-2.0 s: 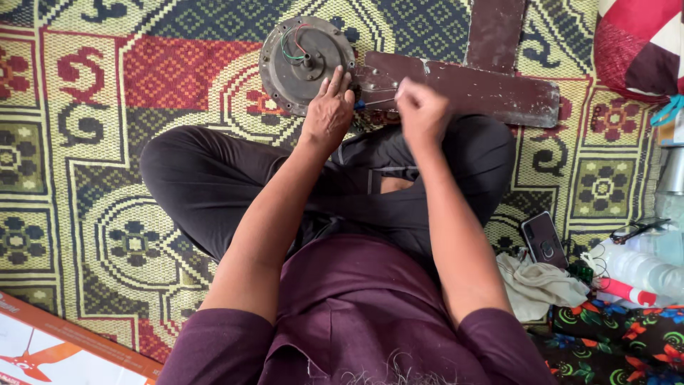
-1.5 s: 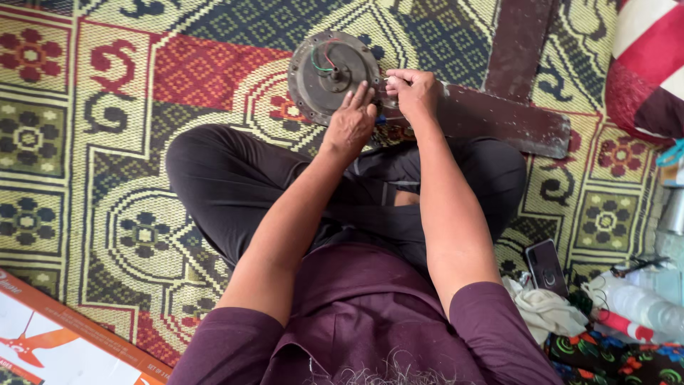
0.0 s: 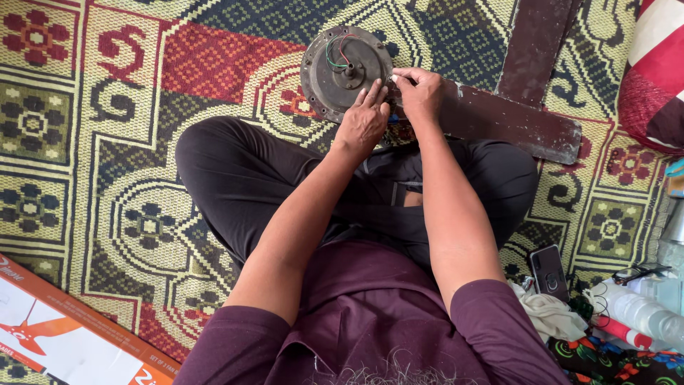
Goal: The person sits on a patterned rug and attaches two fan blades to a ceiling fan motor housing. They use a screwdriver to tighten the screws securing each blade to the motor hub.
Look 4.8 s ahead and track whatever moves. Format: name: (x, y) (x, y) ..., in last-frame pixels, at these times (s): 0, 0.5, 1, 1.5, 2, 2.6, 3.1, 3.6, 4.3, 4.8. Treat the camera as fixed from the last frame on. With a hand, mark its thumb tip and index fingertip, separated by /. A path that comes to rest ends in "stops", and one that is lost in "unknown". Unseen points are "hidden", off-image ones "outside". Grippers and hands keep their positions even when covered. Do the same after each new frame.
left hand: (370, 68)/(356, 57) (345, 69)/(344, 72) (338, 74)/(347, 80) (353, 65)/(349, 59) (353, 62)/(351, 63) (340, 72)/(346, 73) (351, 71)/(351, 77) (361, 66)/(349, 62) (373, 68)/(369, 55) (381, 64)/(377, 54)
right hand: (435, 46)/(443, 43) (418, 40)/(431, 32) (425, 30)/(439, 23) (429, 33)/(446, 25) (412, 29)/(430, 19) (415, 41)/(433, 34) (417, 37)/(435, 29) (454, 71)/(467, 67) (412, 92)/(446, 82) (421, 85)/(454, 80)

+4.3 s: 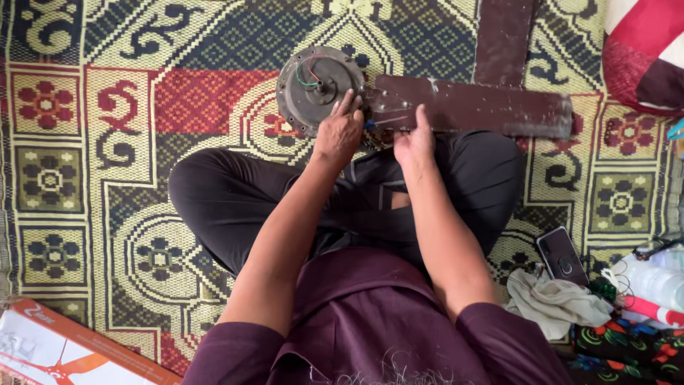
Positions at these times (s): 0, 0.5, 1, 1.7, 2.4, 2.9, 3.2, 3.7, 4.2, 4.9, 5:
brown fan blade: (470, 107) (472, 108) (471, 112) (478, 103) (479, 106) (487, 108) (484, 103) stops
blue-handled screwdriver: (372, 124) (371, 122) (365, 119) (359, 143) (374, 147) (364, 148) stops
left hand: (344, 78)/(331, 67) (350, 73)/(336, 65) (343, 76)/(333, 71) (311, 119)/(316, 108) (336, 99)/(339, 93) (353, 49)/(347, 38) (330, 57)/(330, 54) (351, 54)/(337, 44) (357, 59)/(338, 48) (325, 60)/(337, 58) (326, 56)/(332, 51)
right hand: (393, 93)/(419, 77) (400, 85)/(427, 73) (417, 84)/(436, 79) (404, 85)/(433, 77) (410, 85)/(434, 77) (438, 93)/(448, 96) (441, 90)/(457, 91) (441, 89)/(458, 89) (418, 85)/(442, 76) (434, 91)/(451, 89) (418, 87)/(443, 81)

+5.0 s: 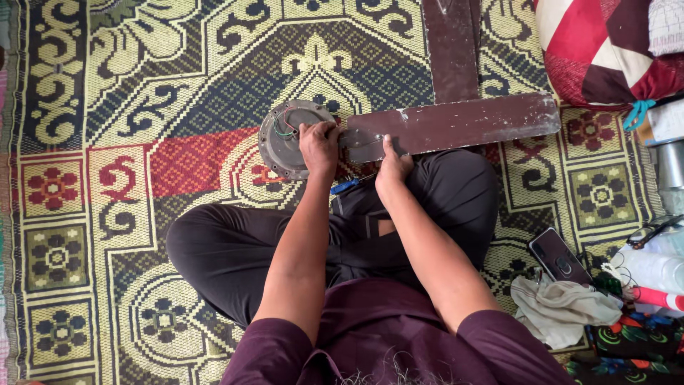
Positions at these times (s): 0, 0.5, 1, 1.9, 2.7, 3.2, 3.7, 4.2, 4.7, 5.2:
left hand: (297, 111)/(299, 105) (312, 109)/(302, 103) (320, 108)/(309, 104) (327, 109)/(312, 100) (325, 107)/(312, 97) (324, 108)/(310, 101) (337, 110)/(317, 102) (322, 98)/(312, 91) (324, 91)/(313, 84) (318, 90)/(309, 83)
right hand: (387, 121)/(405, 112) (394, 121)/(406, 112) (409, 121)/(414, 117) (396, 119)/(407, 108) (401, 122)/(409, 112) (399, 123)/(408, 110) (391, 121)/(405, 111) (394, 122)/(409, 112) (400, 124)/(414, 117) (400, 124)/(407, 114)

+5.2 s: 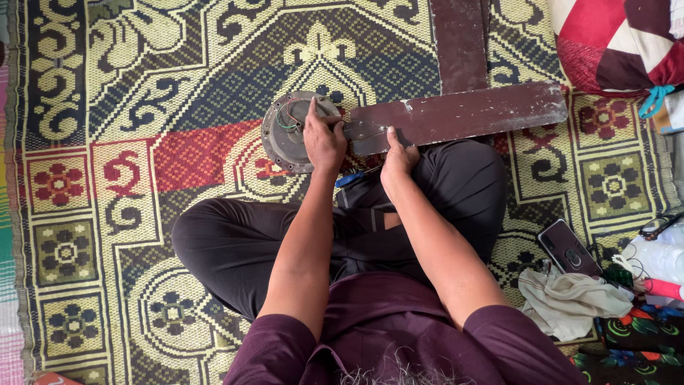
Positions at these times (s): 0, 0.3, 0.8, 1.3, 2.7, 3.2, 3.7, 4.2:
brown fan blade: (455, 115) (457, 116) (457, 115) (457, 116) (465, 103) (460, 109) (457, 116) (452, 121)
left hand: (318, 80)/(308, 72) (313, 79)/(308, 74) (314, 77)/(310, 74) (313, 75)/(306, 67) (328, 126)/(317, 120) (341, 129)/(335, 126) (358, 129)/(341, 132) (341, 131)/(338, 137)
right hand: (402, 114)/(410, 104) (404, 115)/(414, 106) (418, 116)/(424, 111) (407, 114)/(417, 110) (423, 105)/(434, 98) (430, 117)/(433, 112) (418, 114)/(425, 107) (444, 135)/(445, 123)

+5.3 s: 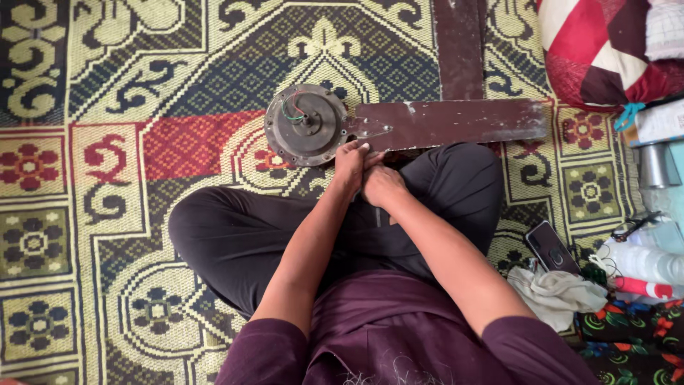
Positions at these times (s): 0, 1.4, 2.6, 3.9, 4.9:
brown fan blade: (449, 123) (443, 118) (454, 110) (457, 108) (465, 109)
left hand: (344, 126)/(346, 134) (347, 121)/(343, 123) (334, 144)/(337, 135) (336, 145)/(338, 139) (337, 136)/(334, 129)
right hand: (399, 143)/(406, 144) (423, 121)/(434, 115) (390, 87)/(385, 90) (364, 84)/(381, 66) (361, 86)/(377, 71)

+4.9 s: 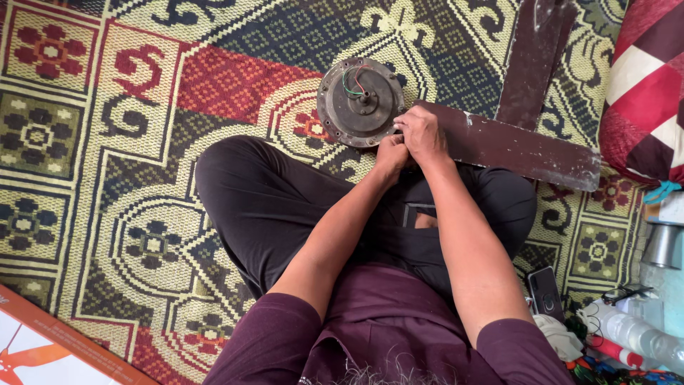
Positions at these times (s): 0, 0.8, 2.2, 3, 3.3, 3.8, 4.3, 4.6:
left hand: (368, 124)/(372, 117) (372, 121)/(372, 121) (380, 114)/(374, 113) (367, 125)/(371, 121) (372, 120)/(375, 117) (381, 117)/(374, 121) (371, 125)/(376, 126) (377, 121)/(378, 125)
right hand: (410, 84)/(438, 76) (414, 77)/(438, 67) (407, 81)/(429, 67) (421, 73)/(443, 59) (420, 71)/(438, 62) (429, 74)/(447, 60) (439, 74)/(455, 67) (432, 75)/(444, 74)

